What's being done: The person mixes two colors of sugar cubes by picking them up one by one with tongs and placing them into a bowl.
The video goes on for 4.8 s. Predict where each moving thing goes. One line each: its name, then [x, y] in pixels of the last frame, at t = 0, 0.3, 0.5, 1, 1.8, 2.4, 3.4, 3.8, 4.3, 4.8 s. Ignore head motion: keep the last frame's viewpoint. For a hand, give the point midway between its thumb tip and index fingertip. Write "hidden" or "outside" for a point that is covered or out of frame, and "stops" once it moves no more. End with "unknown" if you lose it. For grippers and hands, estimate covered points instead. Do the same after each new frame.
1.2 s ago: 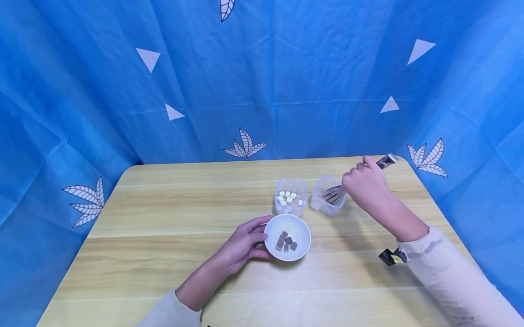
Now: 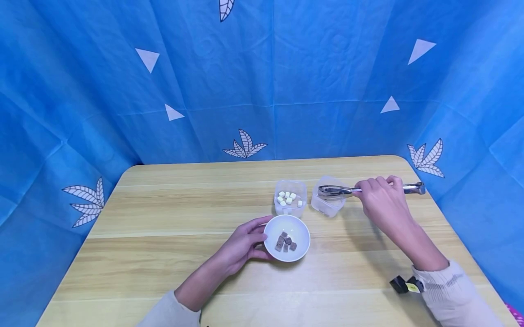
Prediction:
metal tongs: [370, 190] [371, 191] [371, 192] [369, 193] [346, 211] [349, 207] [377, 184] [368, 181] [360, 181] [361, 181]
brown sugar cube: hidden hidden hidden hidden [296, 217] [293, 239] stops
right hand: [355, 190] [355, 190] [355, 190] [353, 192] [331, 212] [333, 208] [358, 185] [351, 189] [343, 193] [344, 192]

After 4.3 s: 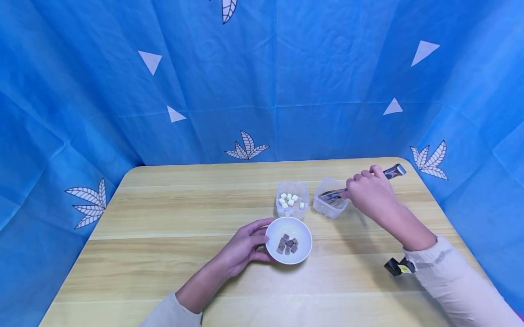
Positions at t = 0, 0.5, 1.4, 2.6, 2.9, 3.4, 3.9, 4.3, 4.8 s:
metal tongs: [363, 183] [363, 183] [365, 186] [380, 190] [378, 197] [364, 208] [352, 214] [351, 213] [369, 195]
brown sugar cube: hidden hidden hidden hidden hidden [308, 210] [299, 220] [292, 235] [292, 235]
right hand: [346, 195] [347, 194] [347, 195] [361, 190] [358, 195] [343, 207] [330, 215] [330, 213] [349, 193]

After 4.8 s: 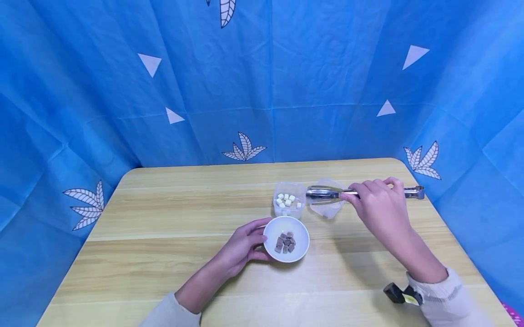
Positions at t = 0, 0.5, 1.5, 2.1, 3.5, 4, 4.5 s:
metal tongs: [364, 193] [374, 183] [360, 175] [347, 177] [352, 180] [357, 179] [363, 181]
right hand: [345, 192] [353, 183] [351, 179] [340, 184] [345, 185] [350, 184] [355, 182]

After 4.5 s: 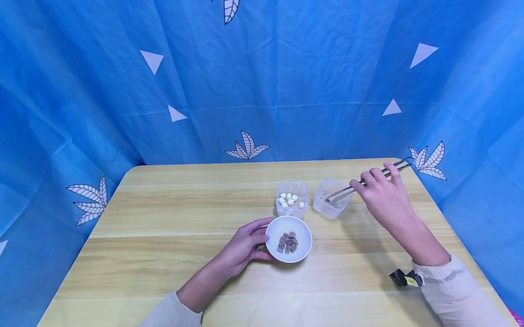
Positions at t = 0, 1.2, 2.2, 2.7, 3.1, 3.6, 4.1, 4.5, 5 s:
metal tongs: [368, 182] [355, 192] [339, 192] [333, 194] [326, 192] [321, 191] stops
brown sugar cube: [327, 200] [306, 211] [282, 230] stops
right hand: [359, 182] [342, 195] [329, 190] [321, 193] stops

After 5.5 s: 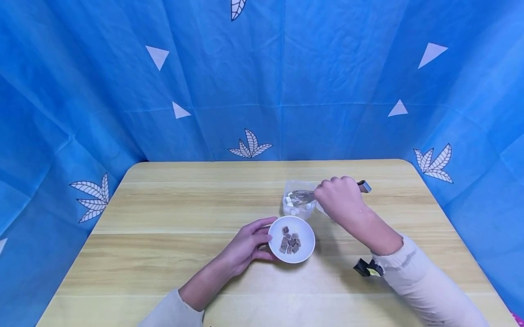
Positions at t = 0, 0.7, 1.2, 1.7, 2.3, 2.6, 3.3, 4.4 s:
metal tongs: [330, 193] [342, 189] [351, 196] [348, 206] [348, 198] [341, 195] [331, 196] [331, 198]
white sugar cube: hidden hidden [298, 198] [295, 213] [290, 234] stops
right hand: [330, 197] [333, 195] [340, 202] [337, 215] [335, 204] [331, 202] [322, 202] [326, 200]

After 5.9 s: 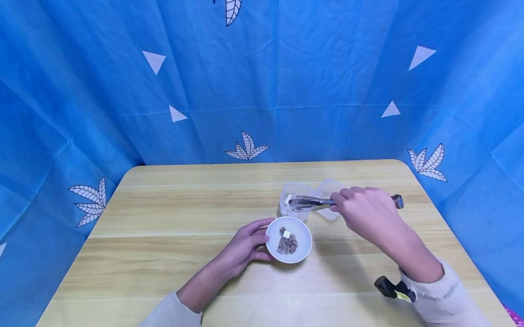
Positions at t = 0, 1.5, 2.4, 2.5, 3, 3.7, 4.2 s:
metal tongs: [345, 203] [331, 195] [328, 194] [327, 192] [326, 193] [327, 194] [333, 195]
white sugar cube: [292, 203] [292, 231] stops
right hand: [336, 206] [321, 198] [320, 195] [321, 194] [320, 194] [324, 195] [328, 194]

